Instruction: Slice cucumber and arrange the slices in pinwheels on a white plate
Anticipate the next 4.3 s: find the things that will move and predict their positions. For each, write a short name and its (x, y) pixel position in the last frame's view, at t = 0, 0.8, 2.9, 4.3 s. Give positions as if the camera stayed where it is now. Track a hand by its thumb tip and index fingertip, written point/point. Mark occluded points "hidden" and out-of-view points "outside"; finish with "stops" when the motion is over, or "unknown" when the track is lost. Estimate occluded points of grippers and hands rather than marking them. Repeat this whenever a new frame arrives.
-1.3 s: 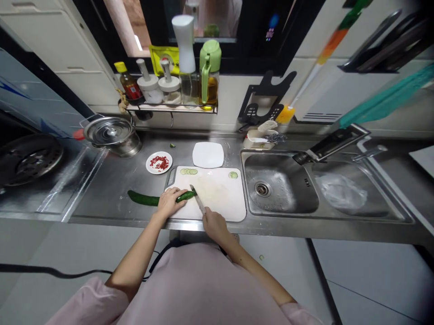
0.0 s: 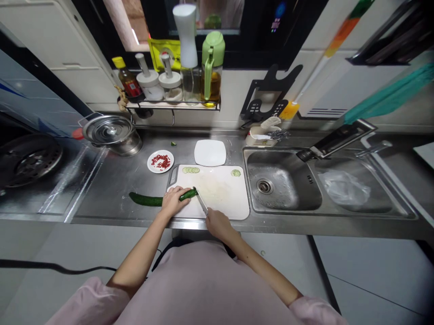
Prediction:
black-handled kitchen knife: (205, 209) (203, 207) (237, 202) (219, 203)
cucumber end piece: (196, 190) (197, 191) (172, 144) (173, 146)
left hand: (189, 198)/(190, 188) (190, 198)/(190, 188) (175, 145)/(170, 141) (190, 199)/(192, 189)
right hand: (209, 216)/(207, 215) (207, 212)/(204, 210) (240, 204)/(236, 203) (223, 209)/(221, 210)

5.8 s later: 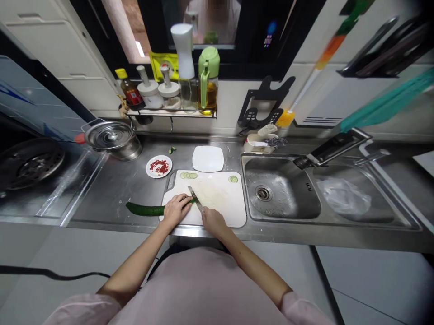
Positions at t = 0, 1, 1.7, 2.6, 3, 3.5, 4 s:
black-handled kitchen knife: (200, 207) (198, 205) (210, 204) (223, 206) stops
thin cucumber slice: hidden hidden (200, 197) (201, 185) (196, 176) stops
left hand: (190, 203)/(193, 198) (190, 203)/(192, 198) (193, 200)/(192, 192) (199, 185)/(199, 183) (194, 175)/(195, 175) (195, 174)/(196, 175) (187, 167)/(188, 166)
right hand: (203, 212)/(203, 213) (201, 211)/(200, 211) (214, 209)/(214, 209) (225, 211)/(225, 213) stops

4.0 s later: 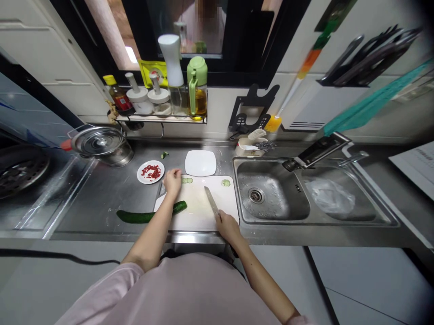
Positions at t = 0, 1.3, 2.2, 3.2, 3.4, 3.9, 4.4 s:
black-handled kitchen knife: (215, 209) (193, 212) (191, 213) (191, 212) (191, 211) (195, 209) (213, 205)
thin cucumber slice: hidden hidden hidden hidden hidden (192, 206) (199, 197)
left hand: (179, 172)/(180, 171) (183, 206)/(185, 204) (183, 206)/(185, 205) (183, 206)/(185, 205) (183, 206)/(185, 205) (183, 206)/(185, 204) (186, 191)/(188, 187)
right hand: (218, 214)/(217, 217) (195, 217)/(195, 218) (195, 217)/(194, 218) (194, 218)/(194, 218) (193, 216)/(193, 216) (198, 213)/(198, 212) (219, 210)/(214, 199)

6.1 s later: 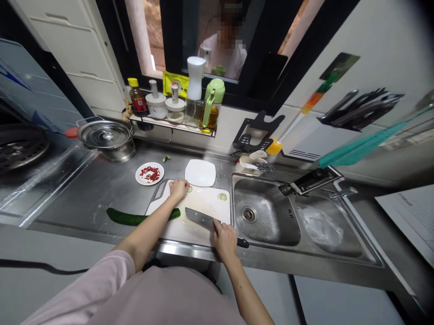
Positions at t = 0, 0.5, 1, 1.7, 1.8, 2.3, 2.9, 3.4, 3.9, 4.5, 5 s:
black-handled kitchen knife: (212, 223) (212, 222) (211, 222) (199, 221) (195, 221) (188, 223) (187, 223) (185, 223) stops
left hand: (188, 186)/(188, 187) (188, 185)/(189, 186) (189, 184)/(189, 186) (175, 208)/(177, 207) (176, 211)/(177, 210) stops
right hand: (217, 229)/(214, 220) (217, 229)/(215, 220) (217, 229)/(214, 219) (200, 224)/(200, 226) (197, 224)/(197, 226) (189, 226)/(189, 227) (188, 227)/(188, 228) unknown

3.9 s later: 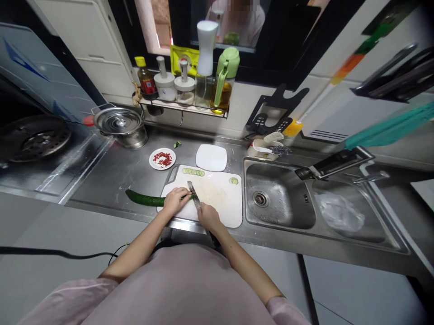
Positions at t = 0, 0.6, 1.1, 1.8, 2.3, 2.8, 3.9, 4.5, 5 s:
black-handled kitchen knife: (197, 204) (196, 203) (196, 203) (199, 201) (218, 205) (221, 207) (228, 205) (232, 204) (224, 200)
thin cucumber slice: hidden hidden hidden (196, 195) (204, 196) (207, 199) (205, 173) stops
left hand: (190, 195)/(191, 195) (190, 195)/(191, 195) (190, 195)/(191, 195) (190, 194)/(191, 193) (199, 187)/(200, 184) (208, 198)/(208, 196) (204, 171)/(203, 171) (184, 171)/(184, 172) (171, 207)/(177, 194)
right hand: (200, 209)/(200, 209) (199, 209)/(199, 209) (199, 208)/(199, 208) (201, 205)/(202, 205) (223, 208)/(219, 200) (225, 210)/(222, 202) (232, 211)/(230, 203) (236, 207)/(233, 200) (227, 202)/(227, 198)

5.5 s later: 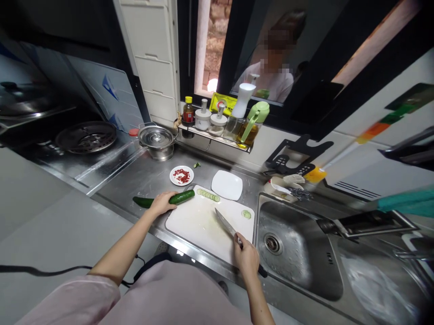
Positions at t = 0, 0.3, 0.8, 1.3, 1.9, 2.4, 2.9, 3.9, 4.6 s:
black-handled kitchen knife: (235, 235) (235, 235) (236, 235) (234, 234) (236, 237) (242, 246) (245, 250) (230, 240) (224, 241)
thin cucumber slice: (218, 200) (218, 200) (218, 200) (218, 200) (218, 200) (217, 199) (218, 199) (208, 215) (208, 216)
left hand: (176, 205)/(179, 194) (175, 200)/(178, 189) (175, 199)/(177, 189) (172, 200)/(176, 187) (198, 210)/(203, 204) (217, 199)/(217, 196) (216, 200)/(218, 199) (206, 212)/(207, 211) (204, 212)/(205, 209)
right hand: (237, 237)/(237, 234) (238, 238)/(238, 234) (238, 238)/(238, 235) (235, 236)/(236, 234) (237, 239)/(237, 238) (244, 250)/(242, 246) (247, 252)/(245, 248) (231, 242)/(231, 245) (226, 245)/(227, 248)

